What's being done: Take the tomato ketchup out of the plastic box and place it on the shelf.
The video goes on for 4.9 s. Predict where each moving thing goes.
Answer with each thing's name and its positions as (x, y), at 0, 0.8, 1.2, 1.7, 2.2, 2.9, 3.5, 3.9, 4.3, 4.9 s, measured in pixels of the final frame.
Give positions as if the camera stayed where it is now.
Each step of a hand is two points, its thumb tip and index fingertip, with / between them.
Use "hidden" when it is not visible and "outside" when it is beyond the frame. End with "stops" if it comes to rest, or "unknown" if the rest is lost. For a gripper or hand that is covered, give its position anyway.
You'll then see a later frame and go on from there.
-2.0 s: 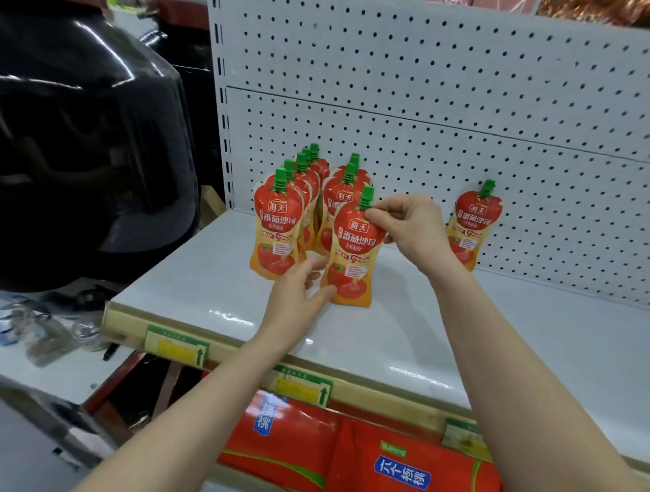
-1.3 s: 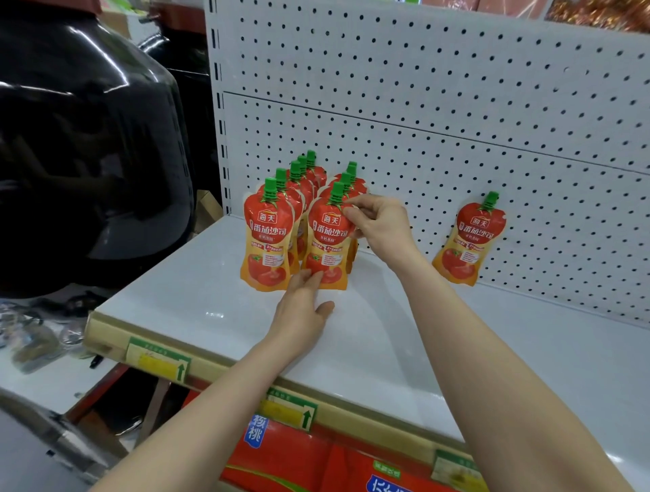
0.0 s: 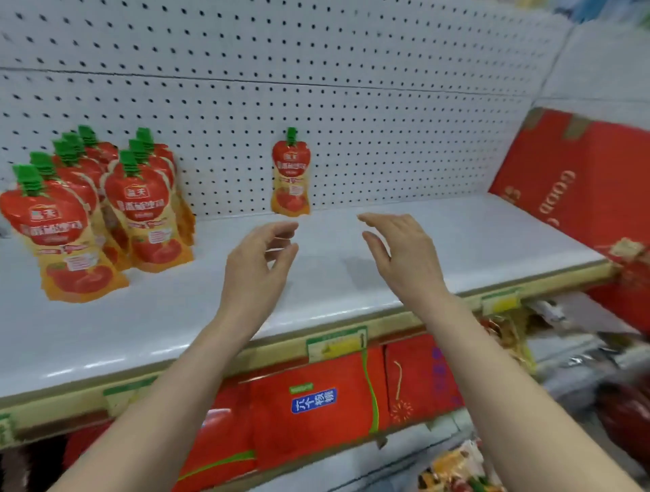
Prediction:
red ketchup pouch with green cap: hidden outside outside outside outside (489, 445) (416, 320) (257, 240) (165, 233) (150, 230)
red ketchup pouch with green cap: hidden outside outside outside outside (453, 452) (328, 363) (123, 293) (45, 293) (71, 287)
left hand: (291, 244)/(298, 225) (504, 465)/(504, 447) (474, 486)/(466, 454) outside/(470, 477) outside (457, 433)/(454, 427) (327, 323)/(323, 310) (108, 261)/(100, 244) (16, 265)/(11, 252) (50, 258)/(43, 245)
right hand: (369, 235)/(364, 218) outside outside/(521, 491) (513, 489)/(553, 476) outside (509, 411)/(503, 411) (422, 291)/(421, 301) (249, 206)/(241, 204) (157, 207)/(156, 217) (153, 183)/(158, 183)

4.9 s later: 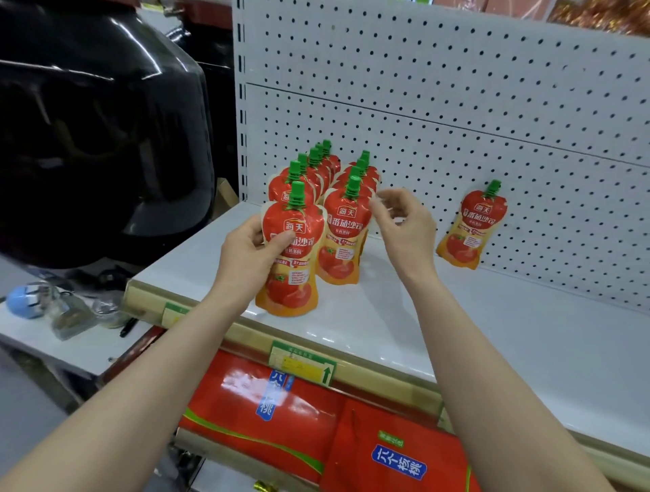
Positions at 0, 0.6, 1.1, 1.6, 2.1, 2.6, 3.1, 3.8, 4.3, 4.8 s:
red ketchup pouch with green cap: (291, 256) (443, 267) (411, 214) (402, 206) (410, 193) stops
left hand: (292, 231)/(289, 220) (407, 291)/(405, 269) (406, 258)/(393, 231) (400, 252)/(386, 226) (410, 252)/(405, 228) (509, 360)/(526, 345) outside outside outside outside
right hand: (372, 200)/(374, 200) (465, 231)/(462, 238) (428, 190)/(424, 193) (422, 185)/(419, 183) (443, 200)/(444, 189) (625, 393)/(613, 376) outside outside outside outside

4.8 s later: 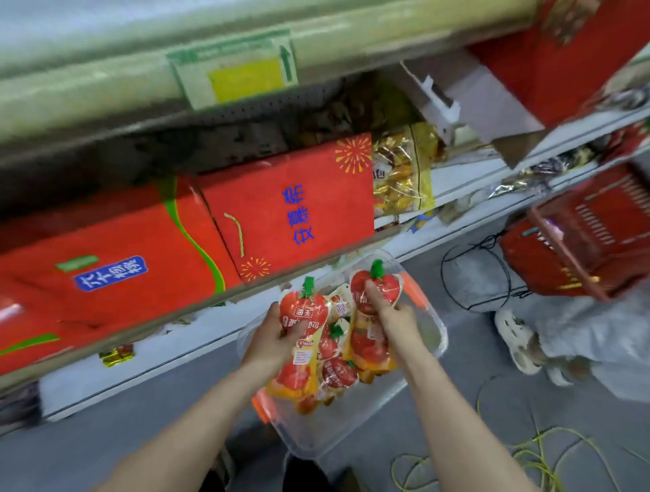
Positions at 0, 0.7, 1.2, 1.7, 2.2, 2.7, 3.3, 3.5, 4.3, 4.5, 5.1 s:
red ketchup pouch with green cap: (373, 318) (28, 169) outside outside outside outside outside outside outside outside hidden
red ketchup pouch with green cap: (299, 342) hidden hidden hidden hidden hidden outside outside outside stops

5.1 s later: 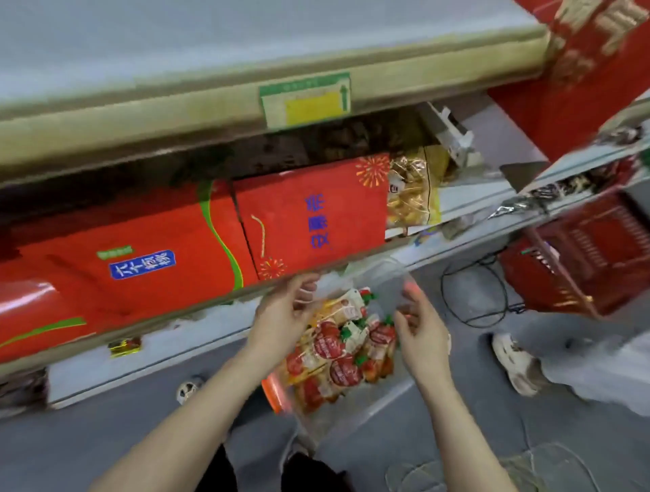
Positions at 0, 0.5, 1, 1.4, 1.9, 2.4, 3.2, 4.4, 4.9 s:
red ketchup pouch with green cap: (338, 308) (338, 308) (337, 313) (366, 303) (360, 299) (387, 299) outside outside outside
red ketchup pouch with green cap: (317, 347) (317, 347) (317, 347) (313, 338) (317, 349) (326, 319) hidden hidden hidden
left hand: (320, 304)/(321, 279) (324, 355)/(315, 324) (318, 356)/(311, 327) (319, 360)/(314, 335) (325, 350)/(314, 331) (327, 305)/(327, 289) unknown
right hand: (399, 312)/(402, 291) (359, 305)/(364, 292) (355, 297)/(361, 305) (382, 306)/(384, 282) (355, 291)/(359, 294) (385, 274)/(385, 278) unknown

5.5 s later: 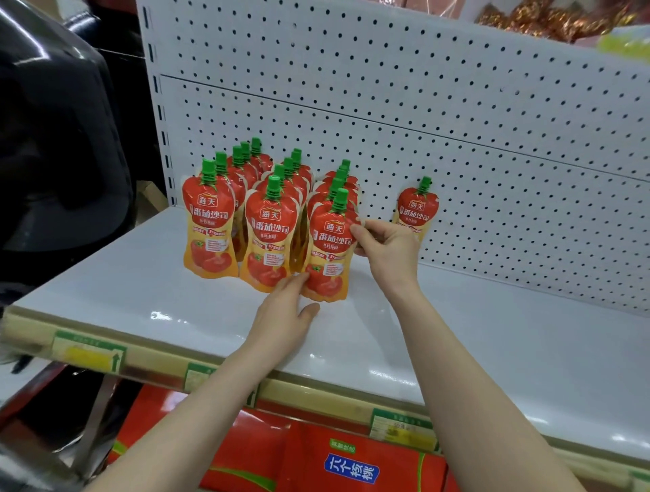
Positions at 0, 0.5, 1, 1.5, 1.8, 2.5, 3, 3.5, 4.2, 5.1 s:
left hand: (316, 301)/(307, 268) (316, 302)/(303, 267) (395, 337)/(403, 322) outside outside outside outside outside outside outside
right hand: (355, 225)/(348, 227) (349, 222)/(345, 224) (475, 316)/(457, 300) outside outside outside outside outside outside outside

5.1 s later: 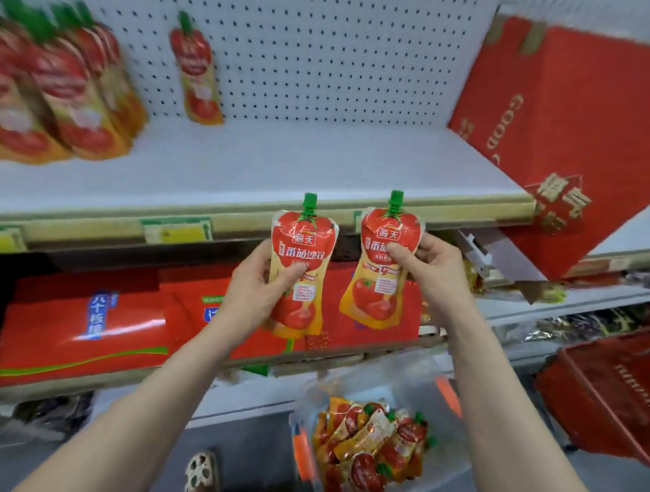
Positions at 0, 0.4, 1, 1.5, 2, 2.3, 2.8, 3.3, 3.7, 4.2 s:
red ketchup pouch with green cap: (384, 267) (265, 152) (167, 91) (147, 67) (84, 8) (84, 8) (84, 8) (84, 8) (84, 8) hidden
red ketchup pouch with green cap: (300, 273) (160, 172) (72, 111) (66, 109) (86, 109) (138, 94) (145, 74) (142, 68) (142, 69) (138, 65)
left hand: (308, 264)/(300, 250) (163, 162)/(150, 145) (76, 105)/(63, 89) (72, 106)/(63, 91) (93, 106)/(84, 90) (139, 118)/(129, 94) (176, 136)/(163, 110) (176, 133)/(157, 104) (175, 134)/(155, 106) (179, 119)/(176, 100)
right hand: (388, 249)/(388, 241) (270, 130)/(271, 119) (181, 78)/(177, 76) (158, 51)/(158, 52) (103, 44)/(113, 82) (165, 72)/(159, 74) (162, 53)/(166, 61) (162, 51)/(169, 63) (169, 55)/(173, 64) (213, 75)/(215, 72)

